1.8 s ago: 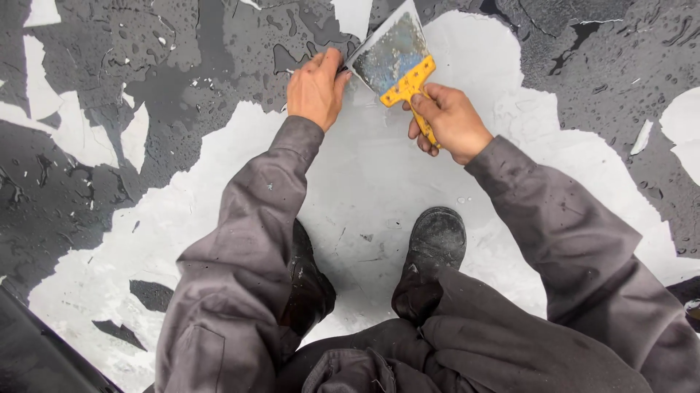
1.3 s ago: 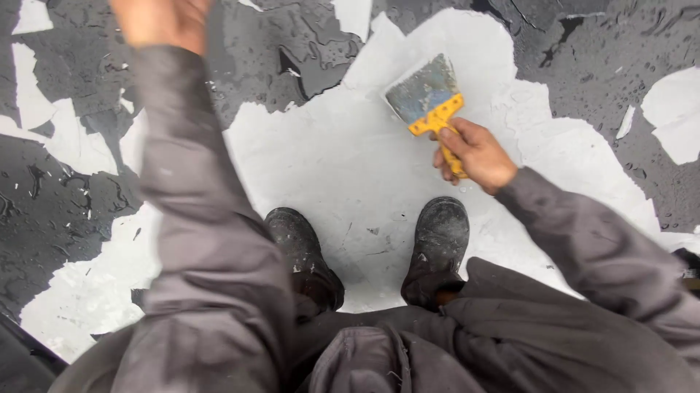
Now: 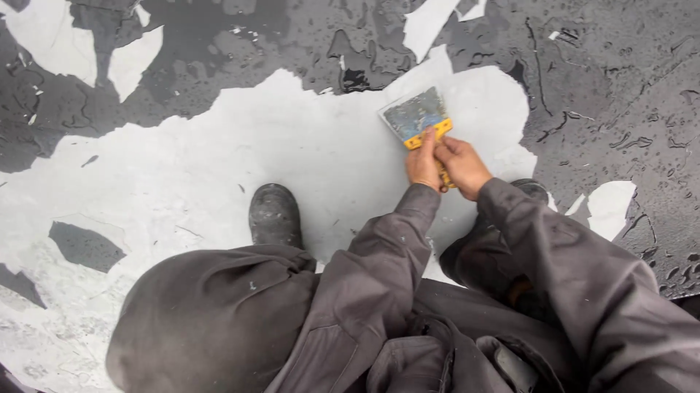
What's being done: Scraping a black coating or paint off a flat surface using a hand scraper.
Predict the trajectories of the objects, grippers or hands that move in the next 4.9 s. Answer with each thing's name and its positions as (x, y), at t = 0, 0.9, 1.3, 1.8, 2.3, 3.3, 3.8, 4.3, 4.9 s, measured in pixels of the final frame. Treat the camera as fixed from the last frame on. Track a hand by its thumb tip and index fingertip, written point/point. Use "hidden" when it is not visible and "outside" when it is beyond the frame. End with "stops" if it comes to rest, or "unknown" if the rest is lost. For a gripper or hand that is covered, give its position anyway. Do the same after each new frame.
yellow-handled scraper: (425, 130) (416, 126) (404, 121) (416, 109) (407, 104) (415, 88) (418, 64) (418, 104) (396, 111)
large black coating flake: hidden hidden hidden hidden hidden (408, 69) (404, 41) (400, 75) (379, 88)
left hand: (423, 130)/(438, 136) (405, 120)/(414, 134) (396, 112)/(402, 130) (408, 106)/(418, 118) (401, 97)/(408, 110) (404, 80)/(414, 94) (405, 55)/(415, 74) (408, 96)/(425, 103) (384, 102)/(404, 118)
right hand: (436, 144)/(429, 148) (418, 136)/(416, 146) (402, 131)/(399, 143) (419, 120)/(419, 134) (409, 113)/(408, 126) (415, 94)/(415, 109) (417, 70)/(417, 90) (423, 118)/(427, 134) (398, 116)/(405, 133)

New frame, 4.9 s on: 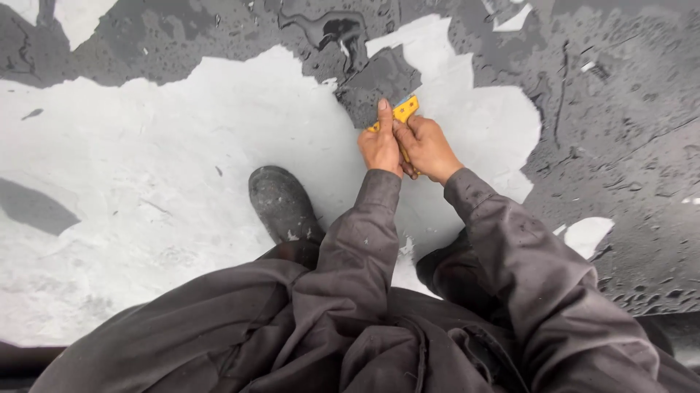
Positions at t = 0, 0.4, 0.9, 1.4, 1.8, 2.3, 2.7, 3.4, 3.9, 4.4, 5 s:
yellow-handled scraper: (394, 115) (210, 16) (400, 120) outside (420, 118) (376, 120) (374, 113) (412, 98) (381, 71) (411, 94) (362, 40)
left hand: (381, 102)/(401, 121) (222, 2)/(263, 32) (390, 116)/(412, 118) (400, 97)/(420, 92) (382, 113)/(401, 108) (345, 104)/(359, 107) (343, 103)/(358, 107) (379, 89)/(393, 92) (353, 52)/(364, 60) (382, 76)/(395, 81) (336, 16)/(345, 35)
right hand: (395, 125)/(400, 143) (254, 26)/(261, 47) (404, 139)/(408, 153) (481, 18)/(472, 31) (422, 137)/(417, 143) (367, 140)/(364, 150) (368, 131)/(369, 145) (413, 107)/(403, 117) (378, 83)/(371, 94) (408, 91)/(402, 96) (364, 34)/(360, 45)

